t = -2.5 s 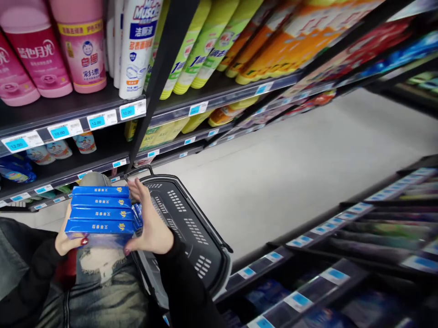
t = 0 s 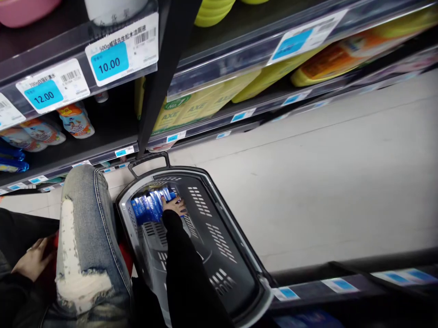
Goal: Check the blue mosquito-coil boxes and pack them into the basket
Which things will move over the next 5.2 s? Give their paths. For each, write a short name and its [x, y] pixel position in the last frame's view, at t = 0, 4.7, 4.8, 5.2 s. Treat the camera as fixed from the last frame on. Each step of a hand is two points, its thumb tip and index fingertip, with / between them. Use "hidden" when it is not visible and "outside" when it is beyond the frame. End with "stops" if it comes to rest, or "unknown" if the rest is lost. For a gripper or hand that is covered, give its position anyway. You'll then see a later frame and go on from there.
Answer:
stack of blue mosquito-coil boxes: [163, 200] [157, 211] stops

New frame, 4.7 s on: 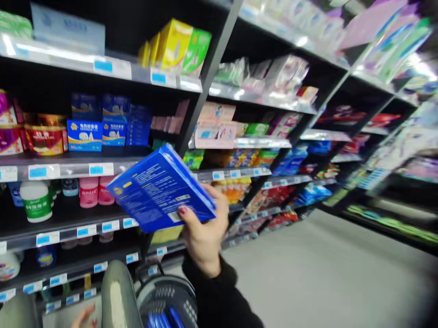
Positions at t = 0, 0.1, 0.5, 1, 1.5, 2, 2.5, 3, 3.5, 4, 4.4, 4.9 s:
blue mosquito-coil box: [161, 191] [125, 243] [78, 298] [82, 301] [85, 303] [85, 303] [84, 304] [84, 304] [83, 305] [84, 305] [83, 305] [111, 273]
blue mosquito-coil box: hidden hidden hidden [57, 314] [59, 315] [59, 315] [59, 315] [59, 315] [58, 317] [57, 319] [58, 318] [59, 302]
right hand: [179, 204]/[197, 188] [152, 245]/[156, 230] [96, 295]/[101, 292] [93, 300]/[91, 299] [95, 301]/[93, 300] [95, 301]/[93, 296] [95, 301]/[92, 296] [95, 301]/[92, 299] [94, 303]/[92, 301] [94, 303]/[92, 301] [94, 303]/[92, 303] [119, 280]/[118, 276]

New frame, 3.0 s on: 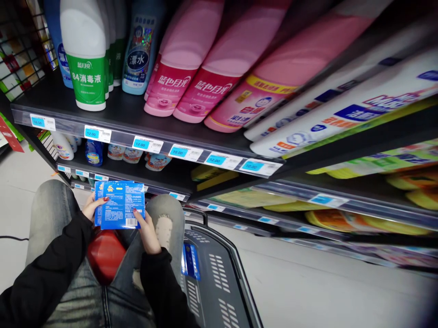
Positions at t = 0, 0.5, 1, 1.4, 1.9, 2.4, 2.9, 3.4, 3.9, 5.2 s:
blue mosquito-coil box: [123, 206] [122, 206] [122, 206] [122, 206] [160, 196] hidden hidden hidden hidden hidden
blue mosquito-coil box: [99, 202] [98, 203] [97, 204] [98, 203] [100, 193] [109, 200] [115, 206] [118, 210] [117, 209] [126, 207]
left hand: [109, 198]/[107, 192] [108, 197]/[107, 191] [108, 196]/[107, 191] [107, 195]/[107, 190] [90, 185]/[94, 184] [98, 189]/[104, 190] [102, 191]/[96, 190] [108, 196]/[107, 190] [109, 194]/[108, 192] [107, 195]/[111, 186]
right hand: [134, 209]/[131, 205] [133, 210]/[130, 206] [133, 210]/[130, 206] [133, 210]/[130, 208] [170, 208]/[167, 202] unknown

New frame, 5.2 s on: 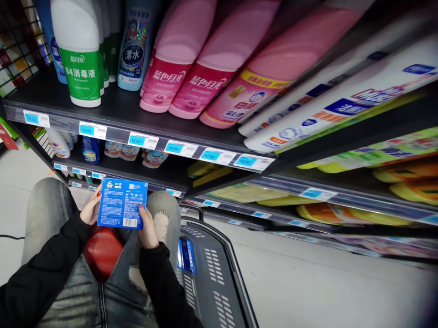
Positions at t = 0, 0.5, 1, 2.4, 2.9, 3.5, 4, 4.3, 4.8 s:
blue mosquito-coil box: [123, 203] [122, 204] [122, 204] [91, 195] [98, 194] hidden hidden hidden hidden
left hand: [103, 192]/[107, 183] [103, 192]/[108, 184] [103, 192]/[107, 184] [94, 211]/[107, 199] [104, 207]/[112, 194] [105, 211]/[117, 194] stops
right hand: [140, 204]/[133, 199] [140, 204]/[133, 201] [140, 204]/[133, 201] [131, 208]/[132, 195] [142, 203]/[134, 196] stops

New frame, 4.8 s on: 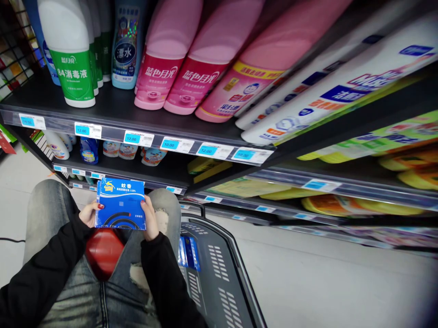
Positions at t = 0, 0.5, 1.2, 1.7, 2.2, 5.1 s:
blue mosquito-coil box: [121, 204] [121, 204] [125, 203] [146, 196] hidden [112, 203]
blue mosquito-coil box: hidden hidden [97, 197] [98, 194] [116, 208] [136, 191]
left hand: [104, 208]/[116, 194] [104, 207]/[116, 194] [100, 195]/[106, 191] [86, 190]/[93, 187] [108, 201]/[111, 194] [99, 193]/[105, 191]
right hand: [142, 200]/[138, 198] [142, 199]/[138, 198] [144, 200]/[141, 198] [163, 198]/[160, 197] [134, 205]/[132, 198] [128, 199]/[130, 198]

